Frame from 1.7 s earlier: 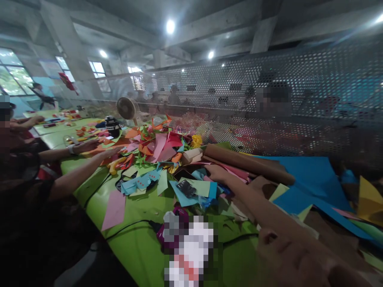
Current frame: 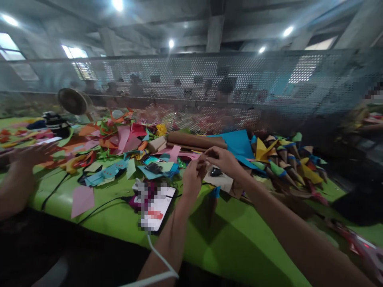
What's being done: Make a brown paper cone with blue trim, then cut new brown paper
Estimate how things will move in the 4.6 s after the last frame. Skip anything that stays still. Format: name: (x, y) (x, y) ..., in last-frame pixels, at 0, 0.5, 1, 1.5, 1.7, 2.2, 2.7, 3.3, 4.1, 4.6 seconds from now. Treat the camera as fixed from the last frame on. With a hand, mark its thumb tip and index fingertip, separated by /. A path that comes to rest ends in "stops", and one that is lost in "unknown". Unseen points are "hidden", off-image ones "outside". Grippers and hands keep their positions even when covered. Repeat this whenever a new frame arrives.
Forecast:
small pale pink plastic packet: hidden (218, 170) (219, 174) (219, 174) (219, 175) (219, 178) (220, 176) (220, 173) (219, 175) (220, 177)
left hand: (203, 166)/(204, 163) (216, 169)/(213, 173) (222, 174)/(220, 174) (220, 174)/(218, 178) (220, 175)/(219, 177) (221, 175)/(220, 179) (223, 176)/(220, 180) (220, 176)/(220, 179) (219, 175)/(216, 177) (223, 175)/(216, 178)
right hand: (206, 158)/(205, 155) (225, 171)/(225, 173) (226, 175)/(230, 178) (225, 176)/(224, 179) (225, 177)/(223, 180) (226, 176)/(226, 181) (226, 178)/(224, 180) (227, 175)/(226, 178) (224, 178)/(221, 175) (224, 178)/(222, 178)

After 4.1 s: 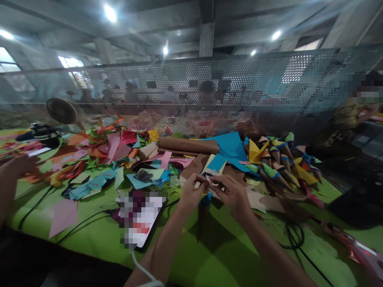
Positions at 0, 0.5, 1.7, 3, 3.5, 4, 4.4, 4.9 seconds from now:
small pale pink plastic packet: (208, 182) (209, 183) (206, 182) (178, 176) stops
left hand: (208, 181)/(205, 184) (211, 182)/(205, 184) (210, 181)/(204, 178) (206, 179)/(205, 179) (202, 177)/(203, 180) (200, 174)/(199, 185) (202, 177)/(201, 178) (200, 173)/(199, 186)

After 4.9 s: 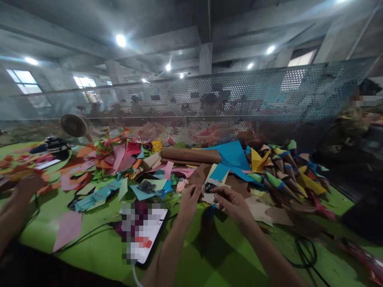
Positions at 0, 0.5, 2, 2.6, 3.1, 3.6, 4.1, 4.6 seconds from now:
left hand: (202, 184)/(202, 197) (203, 186)/(204, 189) (210, 192)/(204, 190) (204, 186)/(202, 194) (208, 190)/(205, 187) (204, 187)/(205, 190) (208, 190)/(207, 186) (204, 187)/(204, 192)
right hand: (214, 196)/(211, 193) (214, 195)/(212, 192) (214, 195)/(212, 191) (214, 194)/(211, 191) (215, 194)/(212, 191) (217, 191)/(215, 191) (219, 193)/(223, 191) (221, 188)/(219, 192)

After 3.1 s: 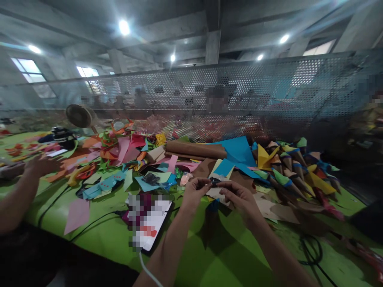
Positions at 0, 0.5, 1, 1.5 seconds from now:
right hand: (221, 188)/(218, 186) (224, 186)/(221, 186) (226, 188)/(229, 186) (228, 183)/(225, 187)

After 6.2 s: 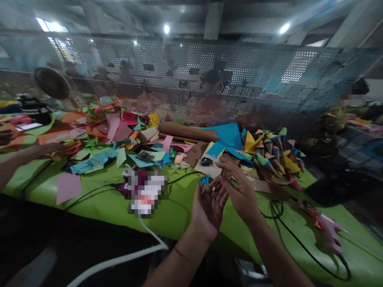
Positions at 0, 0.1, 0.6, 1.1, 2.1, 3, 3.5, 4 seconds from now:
brown paper cone with blue trim: (204, 183) (204, 183) (204, 183) (204, 183) (203, 183) (210, 164) (211, 166) (209, 168)
left hand: (203, 182)/(217, 180) (200, 180)/(215, 178) (199, 181)/(213, 176) (212, 184)/(221, 184) (199, 190)/(197, 188) (212, 168)/(212, 167) (214, 173)/(211, 170) (215, 175)/(208, 169)
right hand: (222, 176)/(216, 166) (222, 181)/(216, 176) (214, 191)/(213, 186) (229, 187)/(228, 183) (236, 187)/(236, 187) (238, 162)/(232, 162) (237, 167)/(235, 166) (237, 167)/(235, 168)

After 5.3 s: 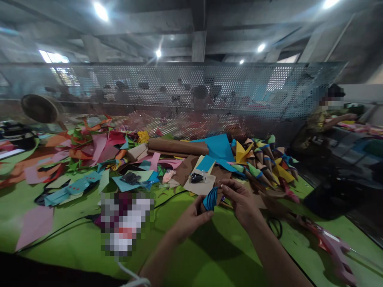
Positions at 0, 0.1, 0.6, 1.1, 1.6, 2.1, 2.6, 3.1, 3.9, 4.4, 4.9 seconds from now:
left hand: (214, 212)/(214, 199) (215, 212)/(214, 200) (216, 214)/(216, 202) (215, 212)/(215, 199) (215, 209)/(214, 196) (215, 210)/(215, 196) (214, 211)/(215, 198) (214, 214)/(217, 200) (214, 213)/(215, 199) (214, 211)/(211, 194) (210, 209)/(210, 192)
right hand: (223, 186)/(222, 183) (224, 185)/(224, 183) (222, 188)/(221, 185) (220, 188)/(218, 184) (218, 189)/(217, 184) (217, 189)/(215, 187) (219, 188)/(215, 185) (220, 191)/(218, 187) (218, 192)/(217, 189) (218, 188)/(217, 189) (216, 190)/(217, 193)

